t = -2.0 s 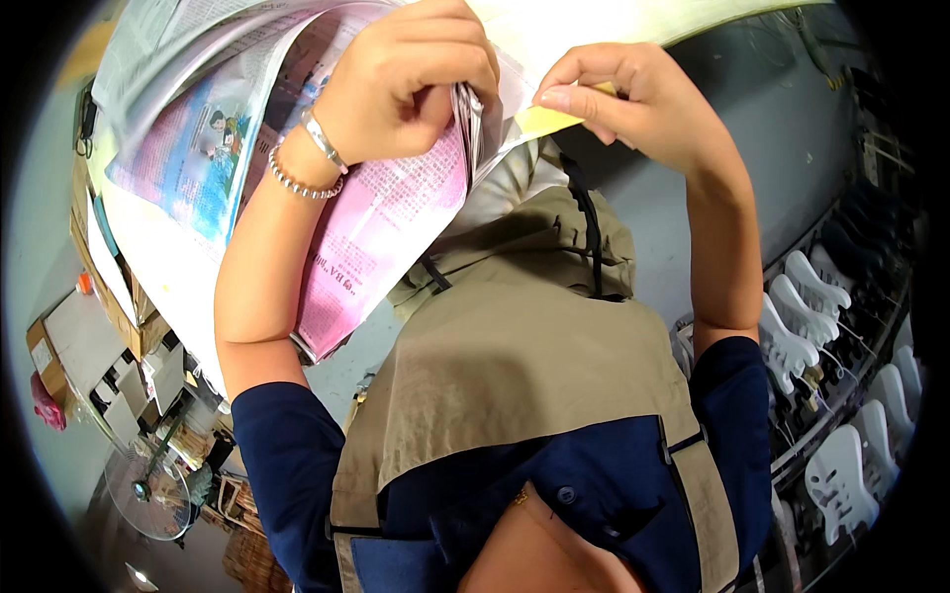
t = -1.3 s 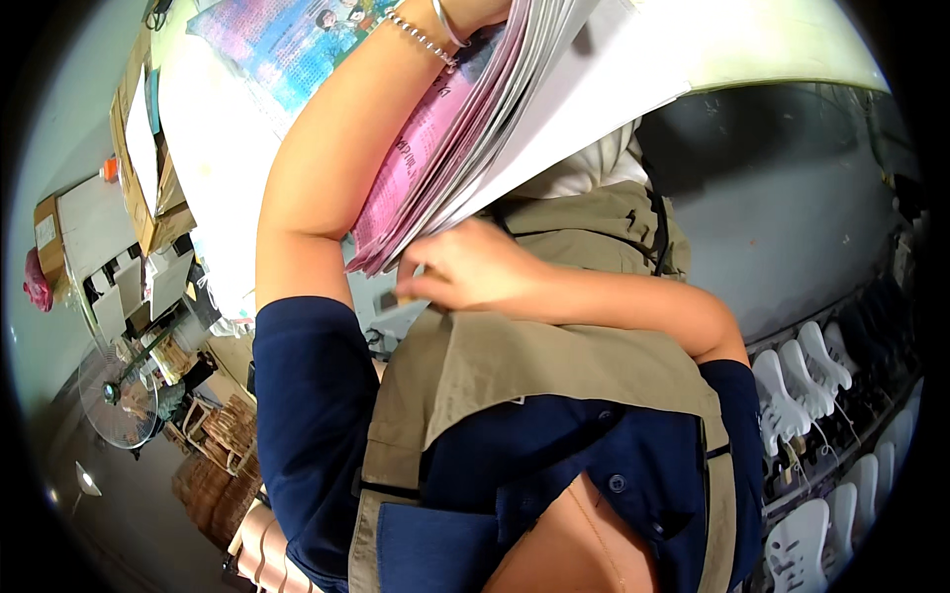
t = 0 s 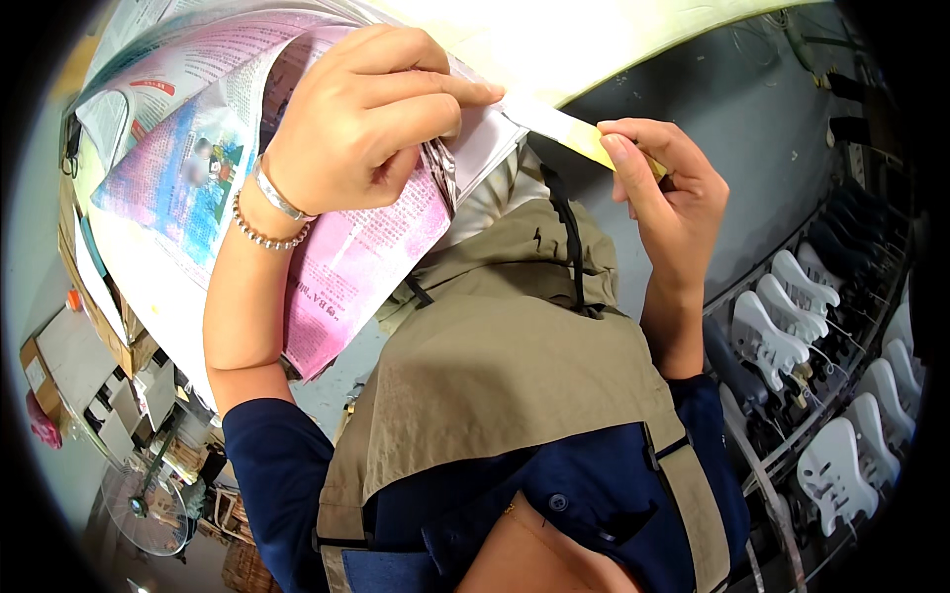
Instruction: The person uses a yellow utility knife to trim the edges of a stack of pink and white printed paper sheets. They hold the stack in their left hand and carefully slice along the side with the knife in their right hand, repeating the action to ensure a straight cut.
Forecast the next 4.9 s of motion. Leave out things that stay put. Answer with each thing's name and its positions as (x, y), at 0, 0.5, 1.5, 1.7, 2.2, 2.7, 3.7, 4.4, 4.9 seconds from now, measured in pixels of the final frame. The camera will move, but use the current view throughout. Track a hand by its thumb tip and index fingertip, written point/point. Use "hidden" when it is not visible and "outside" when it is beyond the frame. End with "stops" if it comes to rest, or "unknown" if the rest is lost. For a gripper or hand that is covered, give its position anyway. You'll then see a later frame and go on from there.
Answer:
yellow utility knife: (585, 139) (588, 130) (570, 97) (538, 108) (482, 187) (338, 375) (569, 155) (577, 143) (551, 141)
stack of pink and white newspaper sheets: (330, 230) (329, 226) (339, 215) (338, 215) (317, 231) (305, 247) (329, 221) (333, 226) (258, 130)
left hand: (414, 136)/(412, 130) (417, 154)/(407, 133) (402, 133)/(417, 124) (403, 119)/(436, 119) (402, 95)/(386, 109) (395, 63)/(384, 84) (427, 164)/(401, 134) (395, 139)/(423, 135) (381, 140)/(385, 137)
right hand: (608, 139)/(605, 132) (612, 123)/(608, 116) (572, 76)/(568, 85) (535, 84)/(537, 97) (487, 174)/(487, 181) (339, 368)/(341, 360) (592, 152)/(586, 143) (596, 144)/(592, 137) (572, 145)/(565, 132)

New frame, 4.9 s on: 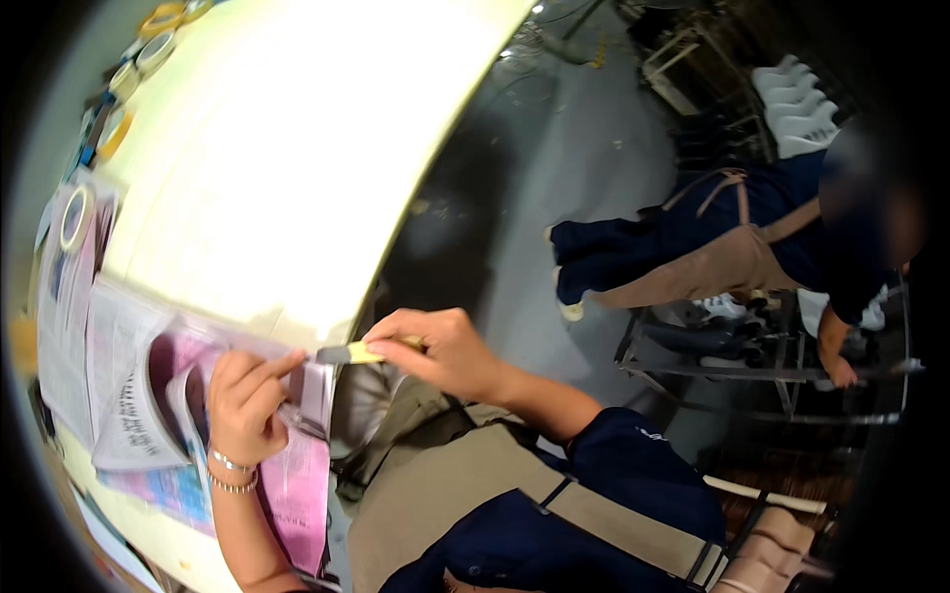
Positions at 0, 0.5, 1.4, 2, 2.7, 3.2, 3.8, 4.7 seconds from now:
yellow utility knife: (365, 351) (370, 346) (385, 351) (383, 338) (358, 314) (355, 328) (343, 397) (363, 483)
stack of pink and white newspaper sheets: (200, 423) (194, 436) (269, 470) (268, 475) (270, 469) (267, 464) (265, 462) (252, 463)
left hand: (272, 402)/(272, 401) (278, 399)/(278, 393) (280, 391)/(283, 386) (281, 393)/(283, 382) (279, 387)/(283, 384) (280, 387)/(284, 379) (272, 383)/(271, 380) (233, 371)/(238, 362)
right hand: (379, 345)/(371, 339) (384, 336)/(377, 331) (395, 345)/(389, 335) (395, 331)/(389, 324) (345, 298)/(358, 300) (344, 315)/(354, 319) (335, 388)/(345, 390) (368, 467)/(364, 467)

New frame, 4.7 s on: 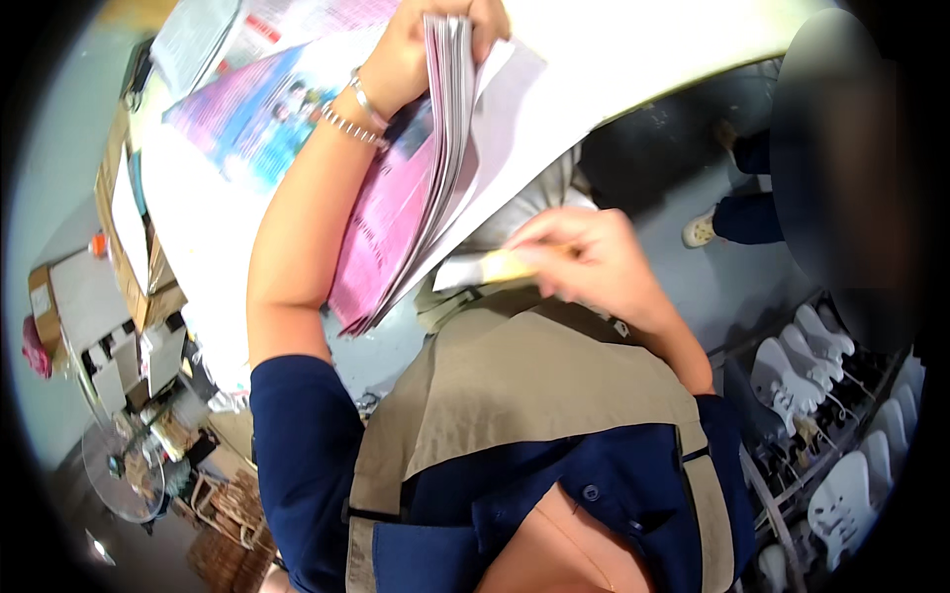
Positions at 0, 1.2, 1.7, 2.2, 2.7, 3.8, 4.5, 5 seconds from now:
yellow utility knife: (502, 265) (619, 164) (614, 165) (614, 166) (617, 158) (611, 123) (600, 129) (470, 242)
stack of pink and white newspaper sheets: (404, 156) (425, 169) (430, 171) (431, 172) (427, 171) (433, 169) (432, 169) (396, 186)
left hand: (492, 40)/(483, 48) (498, 101)/(522, 95) (493, 100)/(521, 97) (500, 101)/(518, 97) (502, 101)/(514, 98) (513, 94)/(539, 100) (501, 87)/(534, 93) (511, 30)/(490, 48)
right hand: (527, 251)/(516, 250) (636, 167)/(631, 159) (631, 169)/(626, 159) (630, 169)/(624, 160) (637, 159)/(632, 152) (615, 100)/(613, 115) (599, 106)/(594, 122) (474, 230)/(474, 236)

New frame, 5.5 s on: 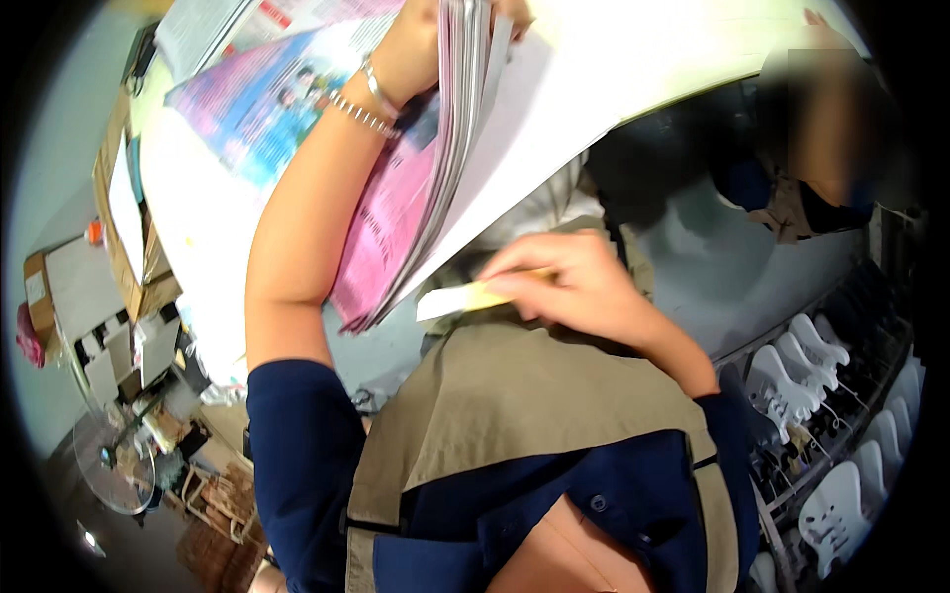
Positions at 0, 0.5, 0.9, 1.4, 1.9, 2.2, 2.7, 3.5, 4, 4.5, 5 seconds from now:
yellow utility knife: (484, 295) (636, 178) (661, 165) (649, 159) (667, 140) (660, 125) (621, 122) (441, 276) (588, 230) (656, 157) (666, 153)
stack of pink and white newspaper sheets: (407, 156) (435, 155) (439, 161) (441, 158) (439, 160) (442, 160) (444, 163) (398, 178) (417, 162) (444, 161) (439, 166)
left hand: (499, 14)/(492, 36) (546, 112)/(518, 94) (491, 94)/(539, 100) (545, 128)/(521, 108) (533, 122)/(527, 108) (524, 112)/(531, 107) (510, 104)/(539, 106) outside/(503, 27) (547, 79)/(532, 76) (544, 112)/(534, 97) (513, 103)/(542, 97)
right hand: (499, 280)/(490, 277) (655, 179)/(646, 172) (678, 171)/(671, 163) (668, 166)/(664, 156) (689, 139)/(680, 136) (672, 110)/(664, 117) (621, 103)/(615, 117) (441, 267)/(441, 271) (600, 223)/(590, 218) (672, 157)/(666, 149) (682, 153)/(676, 148)

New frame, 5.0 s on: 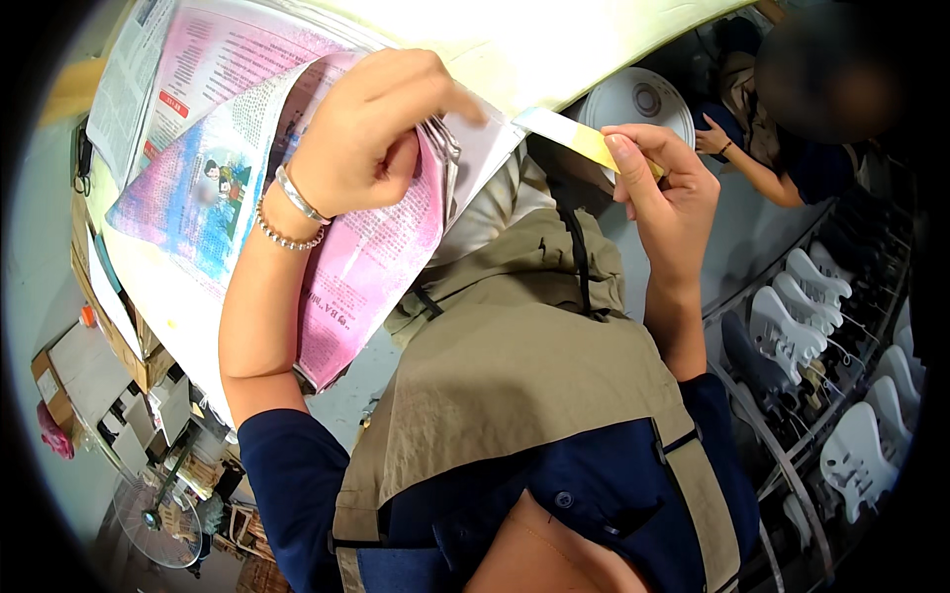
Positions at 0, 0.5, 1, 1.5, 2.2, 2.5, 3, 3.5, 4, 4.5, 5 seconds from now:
yellow utility knife: (591, 144) (581, 150) (594, 125) (588, 127) (532, 122) (538, 135) (394, 318) (517, 245) (575, 145) (581, 142) (563, 165)
stack of pink and white newspaper sheets: (341, 237) (341, 242) (341, 240) (343, 241) (345, 235) (346, 234) (314, 251) (325, 238) (348, 232) stops
left hand: (400, 144)/(430, 128) (419, 138)/(410, 143) (426, 163)/(411, 148) (447, 197)/(412, 151) (404, 139)/(431, 138) (416, 154)/(428, 136) (373, 58)/(373, 89) (407, 122)/(409, 115) (438, 161)/(425, 135) (387, 136)/(440, 130) (392, 133)/(452, 131)
right hand: (609, 141)/(603, 134) (599, 147)/(593, 139) (617, 115)/(604, 112) (608, 112)/(597, 110) (530, 99)/(531, 108) (533, 116)/(539, 126) (391, 317)/(399, 314) (525, 235)/(517, 235) (593, 141)/(588, 134) (602, 136)/(594, 132) (576, 150)/(569, 152)

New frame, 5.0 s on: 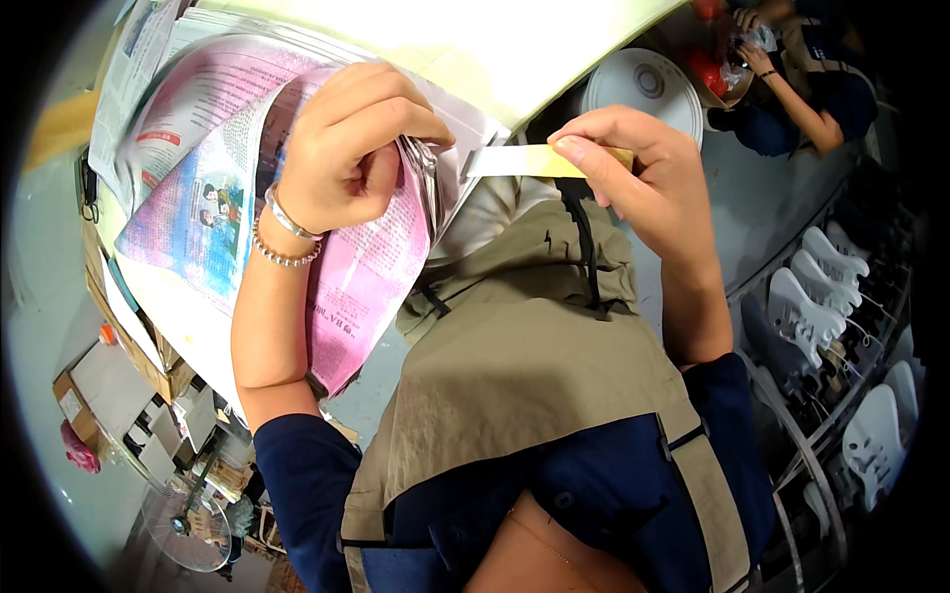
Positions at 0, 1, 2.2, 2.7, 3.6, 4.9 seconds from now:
yellow utility knife: (552, 160) (562, 122) (518, 148) (522, 142) (568, 129) (510, 133)
stack of pink and white newspaper sheets: (337, 249) (327, 243) (344, 249) (343, 250) (325, 258) (319, 237)
left hand: (375, 143)/(433, 136) (401, 152)/(386, 139) (385, 168)/(366, 153) (359, 164)/(374, 142) (368, 157)/(375, 144) (379, 140)/(376, 116)
right hand: (563, 143)/(559, 145) (579, 106)/(567, 110) (528, 126)/(523, 126) (526, 127)/(521, 127) (594, 114)/(582, 109) (502, 110)/(510, 118)

